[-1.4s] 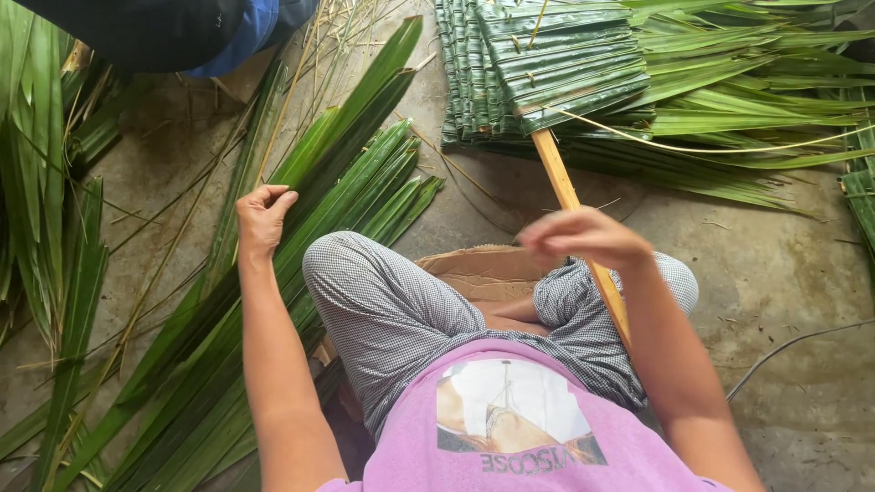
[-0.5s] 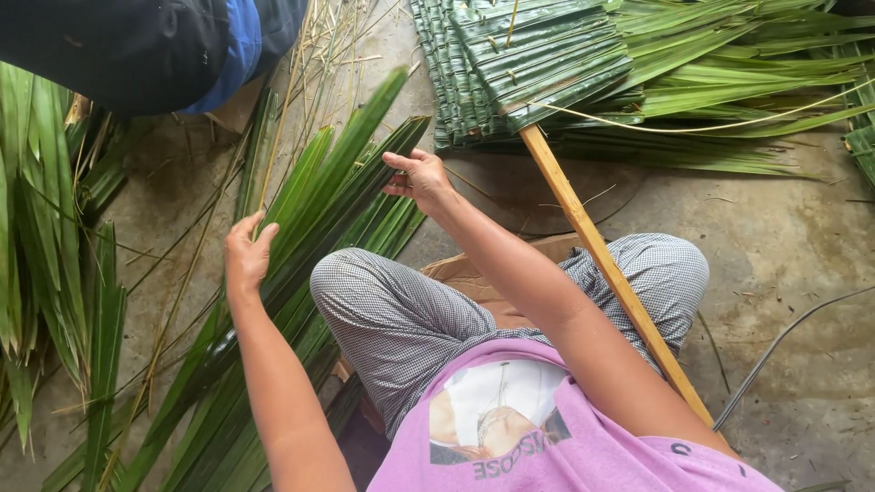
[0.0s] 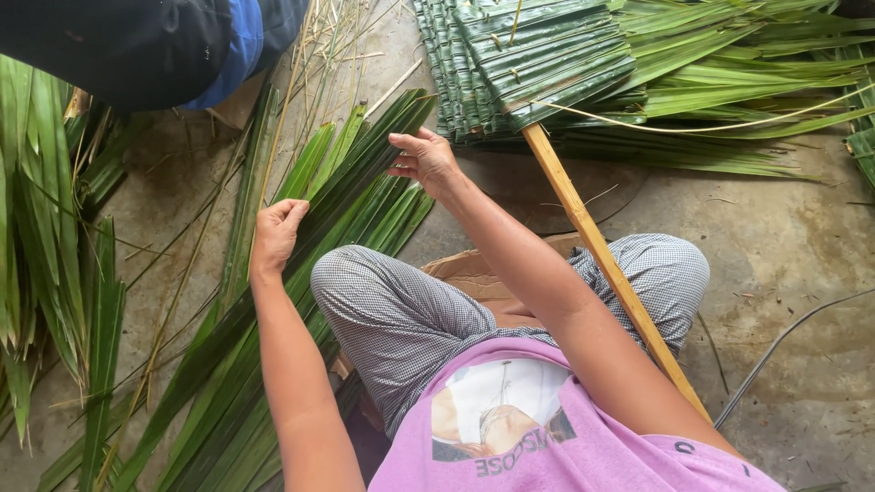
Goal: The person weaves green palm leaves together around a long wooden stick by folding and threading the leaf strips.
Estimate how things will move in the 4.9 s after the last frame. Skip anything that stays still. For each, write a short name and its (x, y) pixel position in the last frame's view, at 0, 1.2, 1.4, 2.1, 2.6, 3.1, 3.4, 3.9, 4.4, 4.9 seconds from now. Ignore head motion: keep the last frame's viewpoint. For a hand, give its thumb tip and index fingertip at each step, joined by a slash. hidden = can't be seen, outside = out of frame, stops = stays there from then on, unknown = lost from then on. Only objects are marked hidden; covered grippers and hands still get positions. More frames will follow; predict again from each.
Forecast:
long green palm leaves: (294, 246) (293, 262) (296, 259) (217, 242) (275, 237) (382, 185) (438, 172) (450, 171) (461, 172) (464, 173)
left hand: (307, 201)/(315, 205) (323, 189)/(325, 191) (324, 189)/(325, 190) (332, 197)/(297, 164) (377, 238)/(359, 189) (477, 217)/(485, 162) (505, 199)/(506, 151) (503, 183)/(500, 147) (510, 182)/(504, 146) (513, 182)/(505, 144)
right hand: (389, 135)/(395, 128) (407, 133)/(414, 128) (406, 131)/(413, 129) (423, 117)/(437, 125) (483, 167)/(491, 178) (610, 159)/(604, 171) (646, 130)/(638, 142) (619, 113)/(618, 130) (529, 137)/(544, 153) (543, 128)/(555, 135)

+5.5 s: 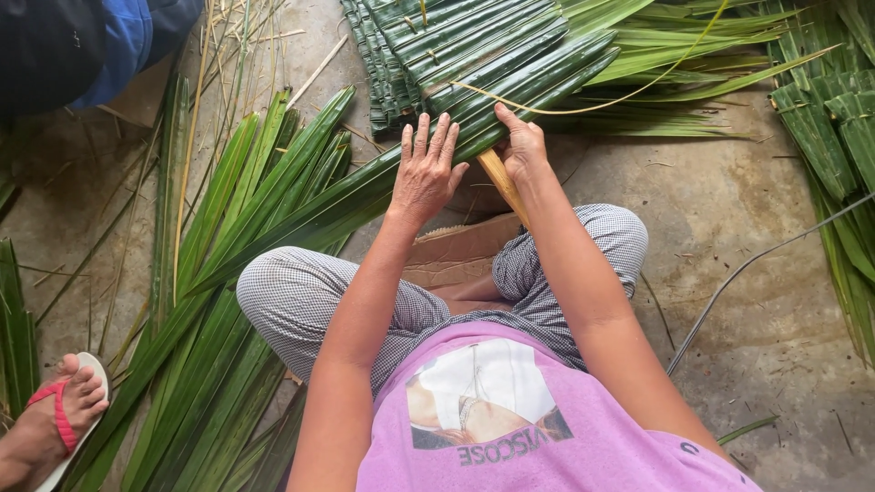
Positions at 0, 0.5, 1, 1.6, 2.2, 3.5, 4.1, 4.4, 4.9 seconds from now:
long green palm leaves: (421, 164) (419, 161) (417, 166) (416, 165) (419, 161) (497, 110) (510, 94) (522, 95) (527, 105)
long wooden stick: (514, 198) (517, 196) (515, 194) (512, 192) (513, 190) (511, 194) (526, 213) (526, 208) (519, 215)
woven palm leaf panel: (472, 44) (472, 44) (472, 44) (472, 44) (472, 44) (472, 38) (468, 27) (471, 25) (461, 40)
left hand: (470, 162)/(457, 123) (475, 158)/(460, 124) (458, 149)/(442, 125) (436, 137)/(434, 127) (435, 145)/(427, 150) (463, 116)/(459, 128) (458, 103)/(452, 113) (462, 108)/(455, 116) (463, 122)/(453, 130)
right hand: (494, 102)/(504, 111) (474, 111)/(493, 116) (471, 109)/(492, 111) (470, 111)/(490, 113) (470, 110)/(488, 113) (466, 115)/(485, 117) (490, 101)/(482, 169) (533, 74)/(517, 87) (511, 86)/(509, 110)

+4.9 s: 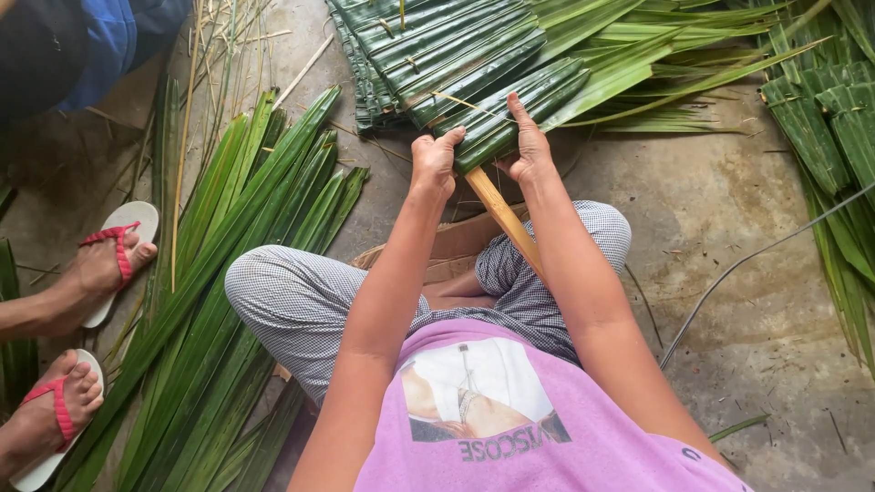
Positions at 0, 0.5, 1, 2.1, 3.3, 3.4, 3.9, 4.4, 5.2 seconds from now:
long wooden stick: (513, 225) (504, 223) (503, 220) (506, 216) (498, 203) stops
left hand: (462, 127)/(452, 135) (455, 129)/(449, 136) (436, 134)/(438, 143) (385, 81)/(376, 80) (400, 67)/(405, 73) stops
right hand: (508, 91)/(508, 115) (497, 97)/(500, 108) (506, 106)/(508, 111) (505, 101)/(504, 109) (494, 86)/(493, 89) (494, 86)/(495, 94) (497, 98)/(500, 105) (492, 91)/(507, 106) (490, 86)/(491, 93)

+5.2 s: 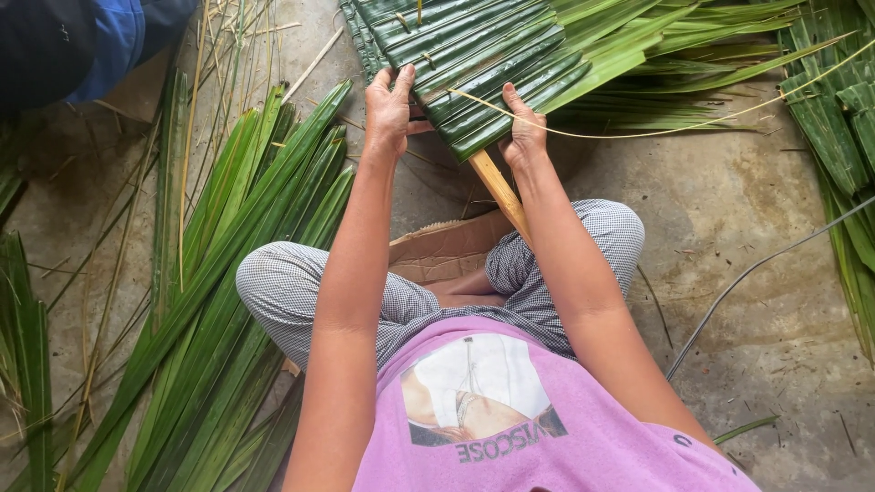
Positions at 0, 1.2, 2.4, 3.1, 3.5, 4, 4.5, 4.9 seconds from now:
long wooden stick: (509, 205) (504, 204) (493, 195) (487, 187) stops
thin yellow binding strip: (677, 130) (677, 130) (677, 130) (673, 113) (672, 121) (665, 138) (703, 208) (704, 257)
left hand: (409, 65)/(413, 72) (445, 115)/(426, 149) (440, 114)/(439, 128) (413, 31)/(407, 18) (416, 26)/(412, 19) (420, 76)/(419, 83) (446, 95)/(440, 101) (447, 96)/(442, 105)
right hand: (503, 82)/(503, 90) (498, 80)/(497, 91) (470, 106)/(478, 110) (465, 108)/(472, 103) (465, 110)/(472, 107) (463, 109)/(470, 104) stops

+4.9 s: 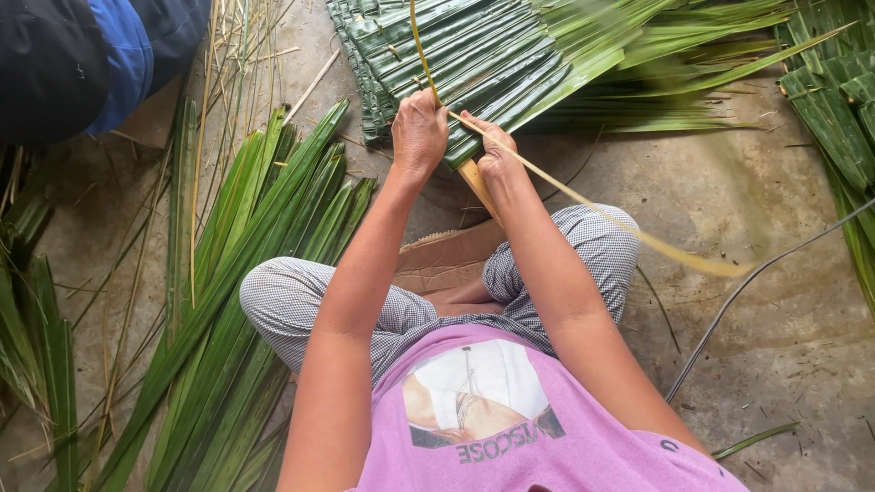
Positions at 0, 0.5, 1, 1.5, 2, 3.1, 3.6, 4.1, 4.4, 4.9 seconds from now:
thin yellow binding strip: (677, 254) (689, 270) (686, 245) (737, 232) (776, 219) (794, 231) (789, 245) (802, 230) (819, 205) (810, 224)
left hand: (444, 107)/(439, 116) (450, 117)/(444, 119) (455, 112)/(445, 114) (433, 138)/(435, 127) (448, 129)/(449, 127) (431, 150)/(434, 146) (450, 155)/(455, 152) (455, 165)/(457, 159) (459, 155)/(462, 158) (452, 158)/(460, 155)
right hand: (457, 113)/(466, 115) (461, 112)/(484, 122) (470, 112)/(485, 121) (461, 100)/(466, 105) (462, 99)/(468, 106) (467, 101)/(475, 110) stops

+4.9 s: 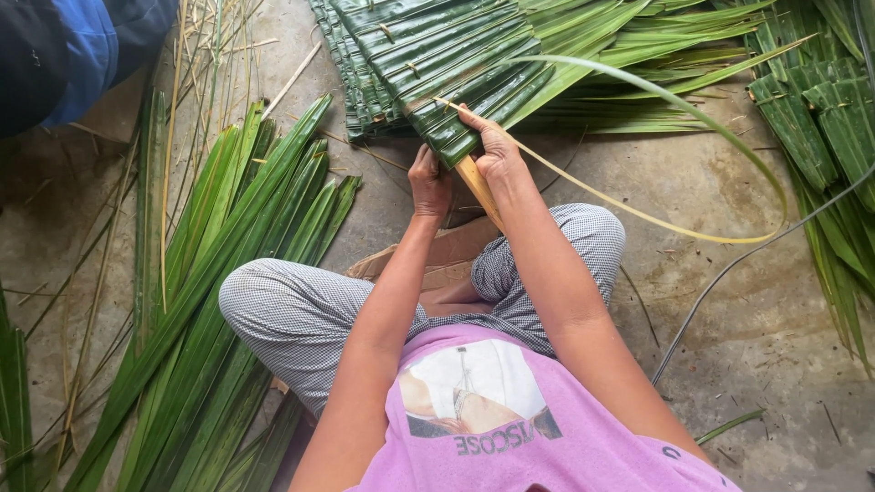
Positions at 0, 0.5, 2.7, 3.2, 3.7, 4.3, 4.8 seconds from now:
long green palm leaves: (511, 98) (505, 103) (506, 114) (506, 116) (504, 119) (506, 117) (499, 110)
long wooden stick: (481, 194) (475, 194) (465, 195) (465, 195) (462, 199) (459, 197) (456, 186)
thin yellow binding strip: (783, 225) (734, 238) (470, 30) (438, 38) (438, 41) (443, 46) (551, 58)
left hand: (439, 158)/(448, 155) (416, 156)/(420, 146) outside (412, 53)/(415, 58) (411, 67)/(412, 69) (453, 154)/(452, 150) (575, 146)/(571, 150)
right hand: (449, 98)/(461, 109) (450, 103)/(463, 114) (451, 123)/(461, 125) (450, 124)/(459, 126) (447, 128)/(456, 127) (446, 123)/(459, 131) (437, 117)/(450, 127)

